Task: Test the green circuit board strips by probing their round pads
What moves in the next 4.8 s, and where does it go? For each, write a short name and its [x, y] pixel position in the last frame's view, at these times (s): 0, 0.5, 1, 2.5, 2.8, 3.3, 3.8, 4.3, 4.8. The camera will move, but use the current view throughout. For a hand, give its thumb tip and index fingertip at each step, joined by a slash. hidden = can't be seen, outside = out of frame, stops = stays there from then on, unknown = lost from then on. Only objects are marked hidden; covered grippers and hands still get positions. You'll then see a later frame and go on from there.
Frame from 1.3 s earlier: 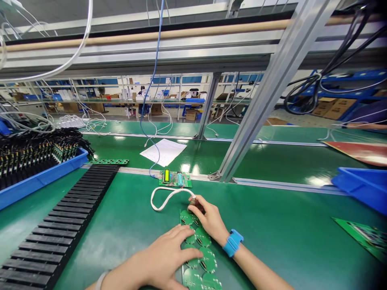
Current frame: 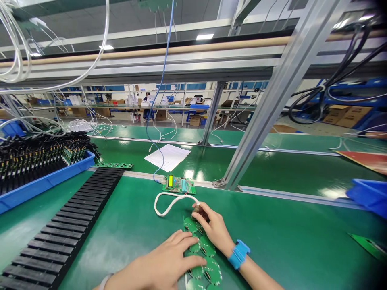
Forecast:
test probe with white cable: [199, 209] [199, 209] [199, 210] [195, 217] stops
left hand: outside/[207, 262] outside/[196, 249] outside/[194, 250] outside/[189, 238] outside/[190, 236] outside/[193, 235] stops
right hand: [193, 212]/[192, 210] [193, 212]/[192, 211] [193, 212]/[192, 210] [188, 219]/[188, 218] stops

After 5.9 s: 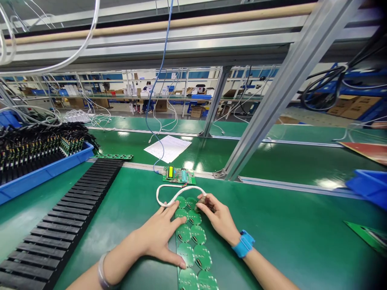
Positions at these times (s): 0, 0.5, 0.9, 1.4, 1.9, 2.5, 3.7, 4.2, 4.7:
test probe with white cable: [203, 200] [202, 201] [200, 200] [200, 200] [200, 200] [201, 200] [200, 200] [202, 201] [206, 211]
right hand: [198, 203]/[198, 201] [197, 204]/[196, 201] [196, 204]/[195, 202] [196, 203]/[195, 202] [196, 203]/[195, 202] [196, 204]/[195, 202] [196, 204]/[195, 202] [197, 204]/[196, 203] [202, 216]/[200, 214]

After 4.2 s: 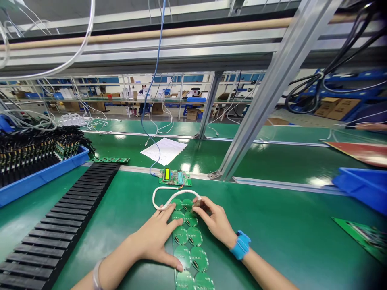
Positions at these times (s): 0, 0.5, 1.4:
test probe with white cable: [198, 202] [202, 212] [201, 216]
right hand: [193, 206]/[193, 205] [198, 217]/[197, 215] [196, 220]/[195, 219]

